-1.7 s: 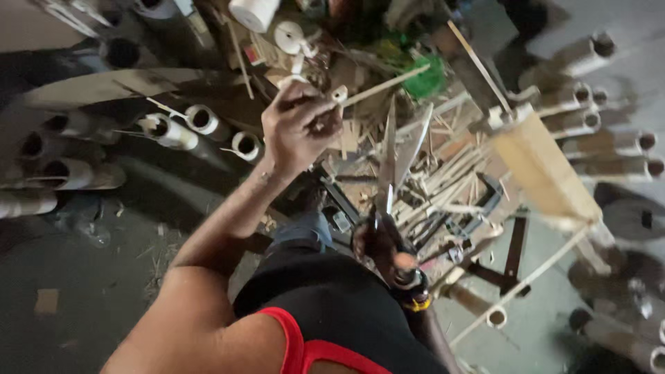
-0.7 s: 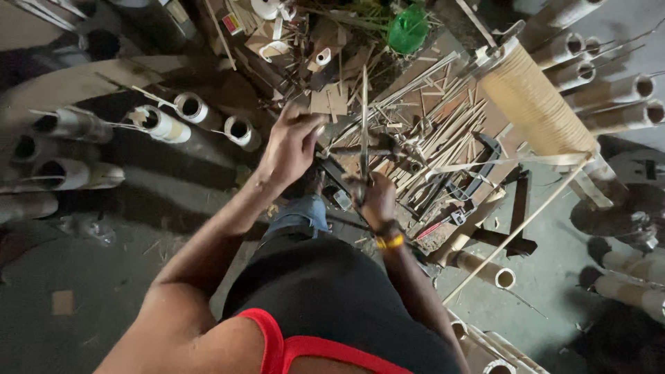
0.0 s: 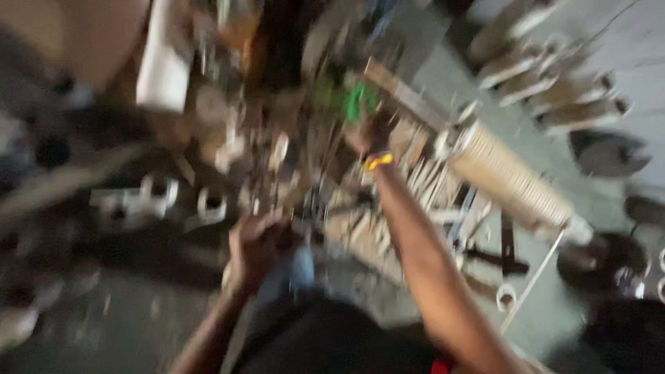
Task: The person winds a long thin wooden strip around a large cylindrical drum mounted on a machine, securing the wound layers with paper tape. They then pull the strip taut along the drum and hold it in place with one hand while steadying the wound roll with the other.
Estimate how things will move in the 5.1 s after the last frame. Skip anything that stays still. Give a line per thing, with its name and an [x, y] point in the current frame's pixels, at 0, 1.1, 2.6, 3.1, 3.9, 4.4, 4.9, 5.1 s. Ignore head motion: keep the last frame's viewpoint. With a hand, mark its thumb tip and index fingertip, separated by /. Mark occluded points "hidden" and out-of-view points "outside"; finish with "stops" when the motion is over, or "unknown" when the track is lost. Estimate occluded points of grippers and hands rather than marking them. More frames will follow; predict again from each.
short tan strip: hidden [374, 199] outside outside [457, 292] outside [595, 315] [571, 303]
white tape: [471, 230] [471, 230] [471, 230] [471, 230] [471, 230] [491, 230] [510, 230] [506, 228]
left hand: [290, 225]/[285, 226] [361, 208]/[366, 195] outside outside [440, 288]/[448, 290] [496, 259]/[485, 213] [512, 240]/[499, 239] [496, 239]/[485, 240]
right hand: [337, 131]/[353, 104] [392, 207]/[410, 187] outside outside [473, 299]/[486, 290] outside [571, 232]/[565, 240] [559, 229]/[559, 234]

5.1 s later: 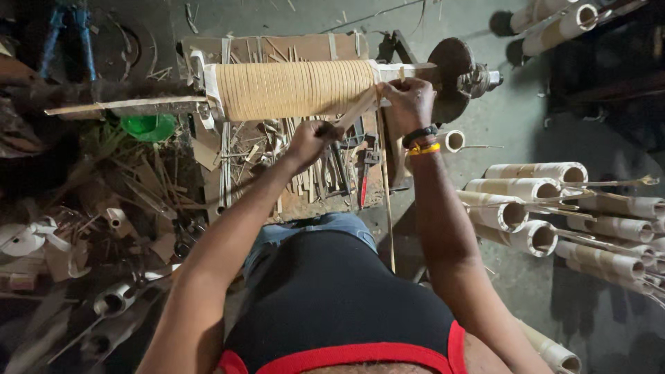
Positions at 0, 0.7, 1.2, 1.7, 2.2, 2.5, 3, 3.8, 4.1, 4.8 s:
short tan strip: [407, 149] [382, 150] [381, 144] [382, 146] [387, 146] [386, 149] [383, 144] hidden hidden hidden
white tape: [356, 109] [348, 120] [349, 122] [350, 120] [352, 117] [353, 116] [353, 117] [357, 111] [370, 101] [371, 116]
left hand: [344, 132]/[341, 138] [334, 136]/[332, 148] [336, 136]/[335, 149] [336, 136]/[335, 149] [340, 131]/[335, 146] [341, 130]/[339, 145] [342, 130]/[341, 146] [349, 139]/[352, 139] [352, 115]/[351, 113] [384, 131]/[374, 148]
right hand: [379, 80]/[386, 82] [388, 114]/[383, 108] [381, 109]/[376, 111] [383, 107]/[382, 109] [381, 105]/[386, 112] [385, 105]/[382, 113] [382, 103]/[377, 108] [377, 94]/[377, 95] [373, 82]/[370, 81] [380, 101]/[380, 104]

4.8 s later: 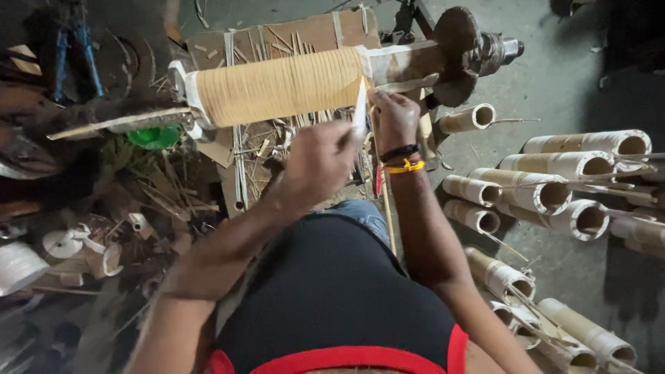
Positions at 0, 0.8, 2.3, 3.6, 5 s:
short tan strip: hidden hidden [379, 146] [378, 149] [374, 160]
white tape: [359, 109] [421, 102] [343, 121] [345, 138] [352, 160]
left hand: [361, 132]/[353, 149] [492, 135]/[486, 129] [330, 127]/[340, 132] [332, 176]/[326, 189] [370, 126]/[361, 134]
right hand: [370, 91]/[371, 94] [372, 84]/[386, 70] [368, 89]/[363, 96] [375, 104]/[369, 105] [340, 157]/[325, 181]

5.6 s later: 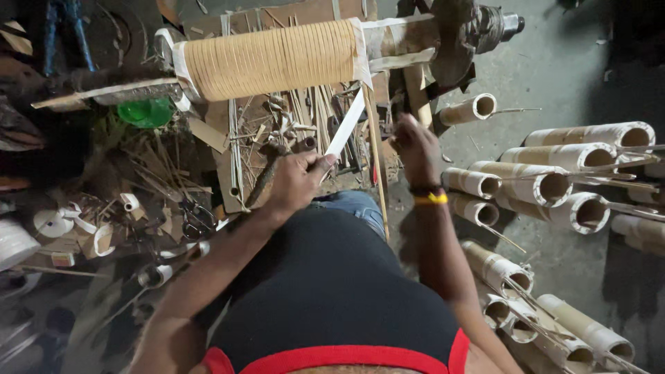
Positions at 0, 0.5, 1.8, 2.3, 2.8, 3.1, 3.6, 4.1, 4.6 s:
short tan strip: [374, 140] [374, 143] [375, 142] [379, 149] [389, 161] [394, 162] [380, 160] [383, 168] [382, 173]
white tape: [346, 125] [351, 132] [348, 160] [359, 145] [375, 145] [399, 162] [423, 156] [355, 179] [370, 169]
long thin tan strip: [380, 187] [380, 187] [380, 187] [382, 190] [376, 153] [373, 157] [378, 190] [386, 255] [380, 237]
left hand: [331, 159]/[331, 168] [343, 167]/[338, 187] [361, 139]/[351, 148] [356, 168]/[353, 171] [391, 181]/[382, 188] [411, 210]/[400, 199] [370, 120]/[369, 118] [384, 144]/[385, 143] [383, 163]/[383, 175]
right hand: [411, 119]/[398, 120] [370, 101]/[366, 110] [345, 180]/[330, 181] [386, 166]/[381, 168] [381, 161]/[384, 141] [385, 150]/[378, 142] [483, 174]/[463, 153] [329, 229]/[333, 199] [382, 141]/[386, 130]

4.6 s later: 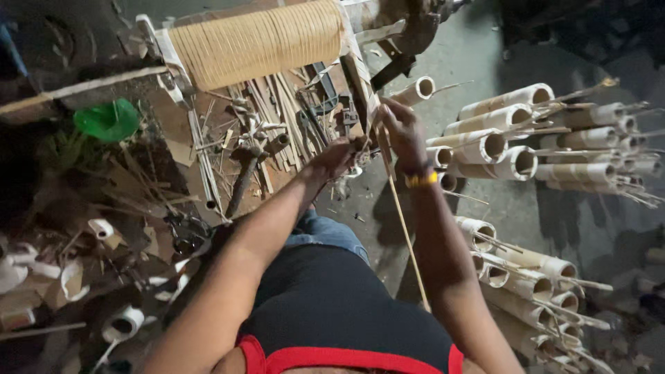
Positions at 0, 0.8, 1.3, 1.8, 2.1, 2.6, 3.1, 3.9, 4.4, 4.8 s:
short tan strip: [382, 135] [364, 124] [361, 129] [366, 133] [371, 141] [372, 143] [370, 145] [373, 159] [378, 165] [379, 161]
white tape: [366, 137] [359, 139] [365, 151] [361, 137] [357, 144] [372, 158] [398, 143] [360, 189] [364, 180] [389, 178]
long thin tan strip: [395, 192] [382, 167] [381, 171] [384, 172] [389, 171] [388, 172] [385, 175] [383, 184] [392, 194] [395, 194]
left hand: [378, 128]/[379, 141] [362, 138]/[365, 124] [366, 136]/[361, 137] [365, 135]/[364, 132] [359, 139]/[350, 151] [377, 179]/[369, 183] [447, 165]/[438, 172] [372, 160]/[370, 161] [368, 189]/[361, 191] [394, 200]/[383, 209]
right hand: [380, 102]/[379, 94] [368, 128]/[374, 125] [355, 163]/[360, 150] [391, 134]/[377, 131] [375, 126]/[366, 129] [375, 135]/[370, 134] [388, 156]/[381, 150] [353, 202]/[348, 226] [382, 166]/[376, 162] [387, 164]/[382, 160]

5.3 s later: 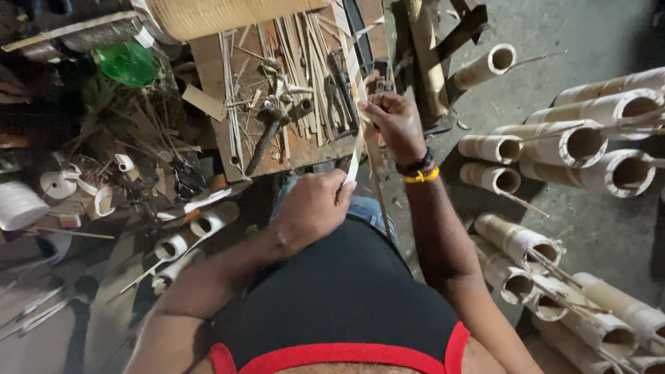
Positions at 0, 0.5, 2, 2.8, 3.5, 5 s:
short tan strip: [370, 135] [370, 130] [374, 149] [372, 152] [372, 149] hidden
white tape: [355, 158] [353, 162] [409, 153] [352, 171] [354, 171] [356, 175]
left hand: [354, 183]/[341, 188] [350, 183]/[338, 189] [452, 185]/[440, 185] [359, 168]/[354, 170] [346, 192]/[337, 191] [365, 175]/[363, 175]
right hand: [364, 106]/[364, 111] [371, 100]/[366, 99] [392, 152]/[381, 148] [376, 164]/[367, 165] [374, 164]/[386, 166] [358, 178]/[352, 179]

